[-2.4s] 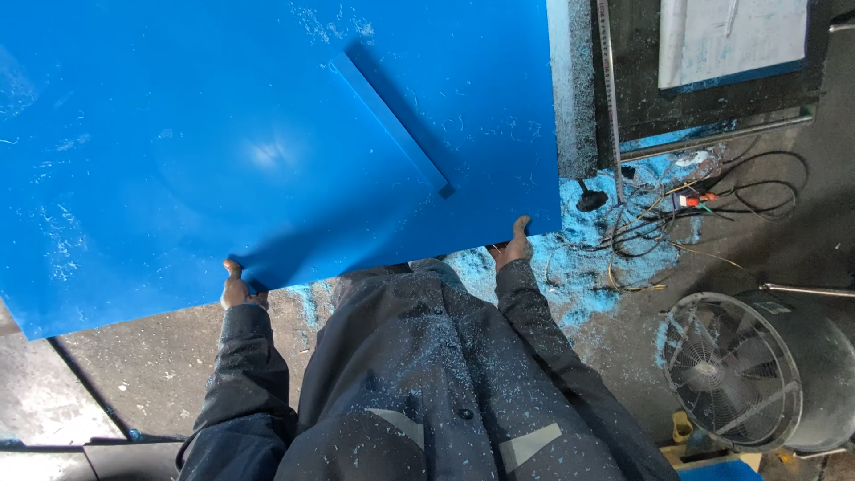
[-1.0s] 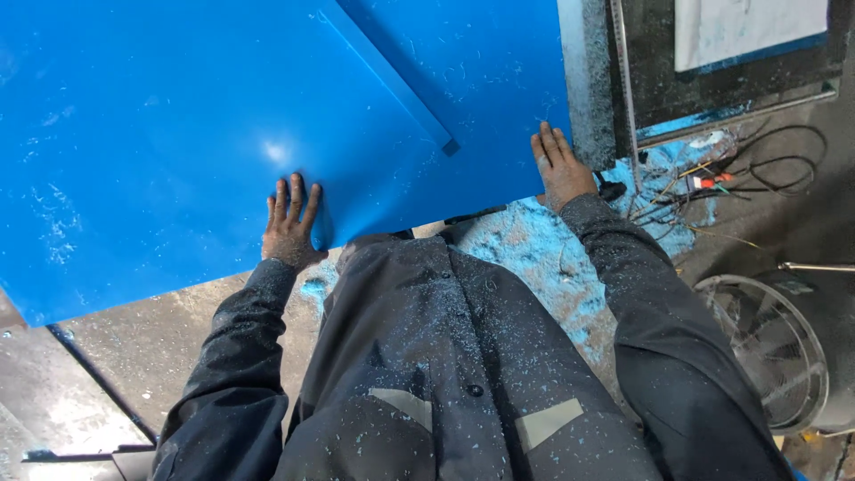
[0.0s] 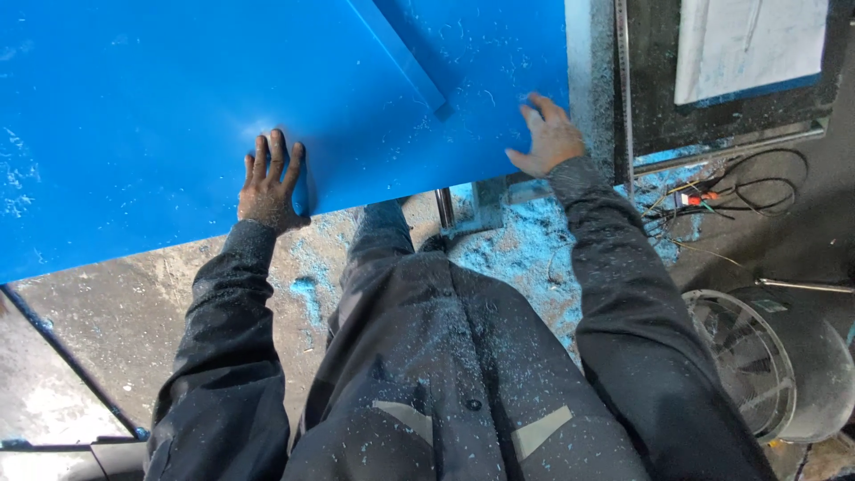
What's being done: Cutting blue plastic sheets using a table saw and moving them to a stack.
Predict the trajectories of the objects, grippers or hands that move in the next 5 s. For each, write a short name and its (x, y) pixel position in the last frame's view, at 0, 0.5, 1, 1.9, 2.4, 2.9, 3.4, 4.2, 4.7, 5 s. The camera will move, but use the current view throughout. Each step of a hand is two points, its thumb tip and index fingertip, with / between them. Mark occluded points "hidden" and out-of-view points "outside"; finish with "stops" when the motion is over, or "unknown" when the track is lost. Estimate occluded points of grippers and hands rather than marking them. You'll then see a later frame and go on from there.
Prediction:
large blue plastic sheet: (274, 107) (305, 102) (340, 92) (331, 72) (312, 65) (314, 71) (327, 59) (308, 42) (316, 21) (316, 11)
blue plastic push stick: (393, 45) (435, 73) (608, 232) (626, 163) (616, 148) (612, 147) (624, 133) (626, 106) (632, 81) (635, 67)
left hand: (310, 224)/(300, 145) (313, 214)/(303, 133) (325, 186)/(319, 98) (324, 175)/(312, 83) (318, 180)/(305, 86) (316, 176)/(303, 82) (311, 158)/(298, 61) (314, 138)/(294, 41) (309, 124)/(290, 24) (304, 112)/(285, 8)
right hand: (509, 153)/(519, 99) (418, 122)/(440, 103) (587, 267)/(579, 284) (596, 206)/(591, 230) (595, 195)/(591, 220) (593, 191)/(590, 217) (592, 179)/(596, 199) (599, 159)/(606, 168) (596, 148)/(601, 166) (596, 134)/(604, 143)

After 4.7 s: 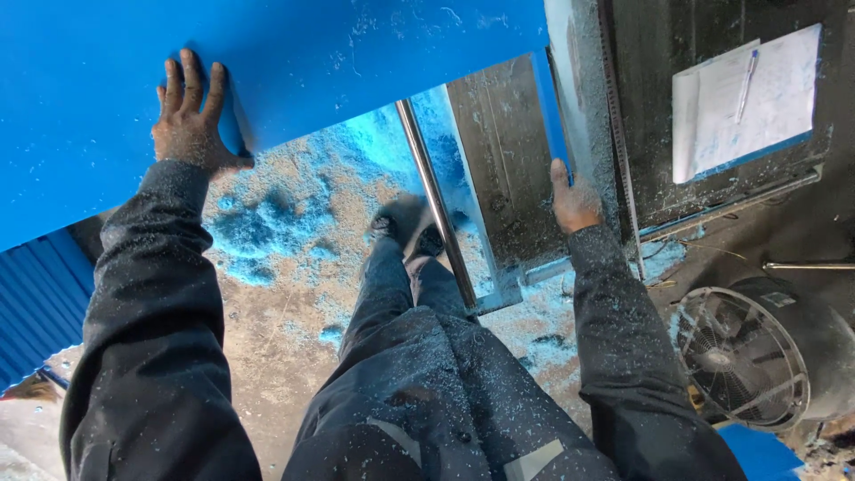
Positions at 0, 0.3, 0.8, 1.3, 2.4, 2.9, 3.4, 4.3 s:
large blue plastic sheet: (240, 64) (239, 54) (201, 48) (162, 33) outside outside stops
blue plastic push stick: (552, 115) (549, 106) (551, 65) (576, 10) (520, 221) (364, 230) (384, 202) (418, 153)
pile of blue plastic shavings: (401, 140) (401, 140) (401, 140) (401, 140) (454, 133) (440, 147) (436, 146) (383, 145)
left hand: (256, 165)/(221, 66) (249, 153)/(214, 51) (243, 139)/(200, 39) (232, 121)/(186, 20) (139, 43)/outside (155, 27)/outside (146, 40)/outside (138, 39)/outside
right hand: (554, 166)/(564, 181) (552, 151)/(565, 158) (556, 116)/(568, 133) (581, 52)/(588, 94) (494, 233)/(491, 242) (377, 262)/(386, 274) (456, 201)/(465, 215) (420, 196)/(427, 202)

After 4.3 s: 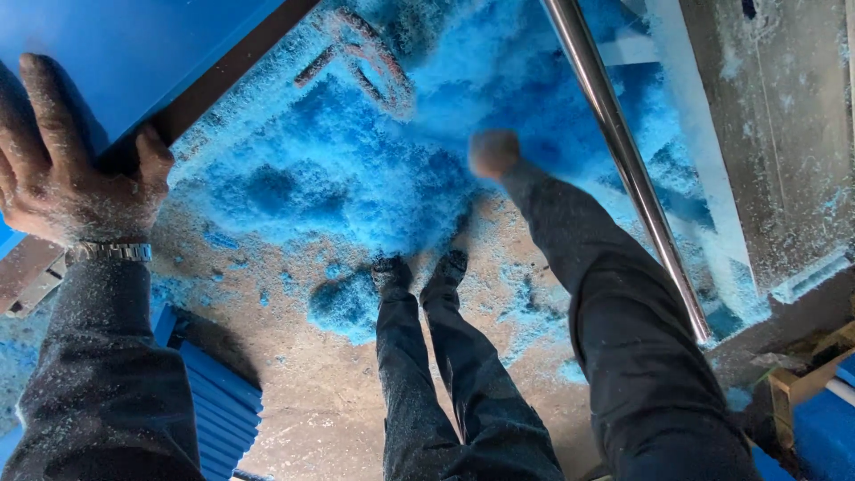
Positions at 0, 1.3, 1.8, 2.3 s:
blue plastic push stick: (448, 140) hidden (555, 112) (480, 117)
left hand: (129, 157)/(34, 91) (103, 114)/(40, 51) unknown
right hand: (467, 185)/(477, 188) (551, 100)/(554, 97) (532, 173)/(535, 169) (461, 173)/(460, 186)

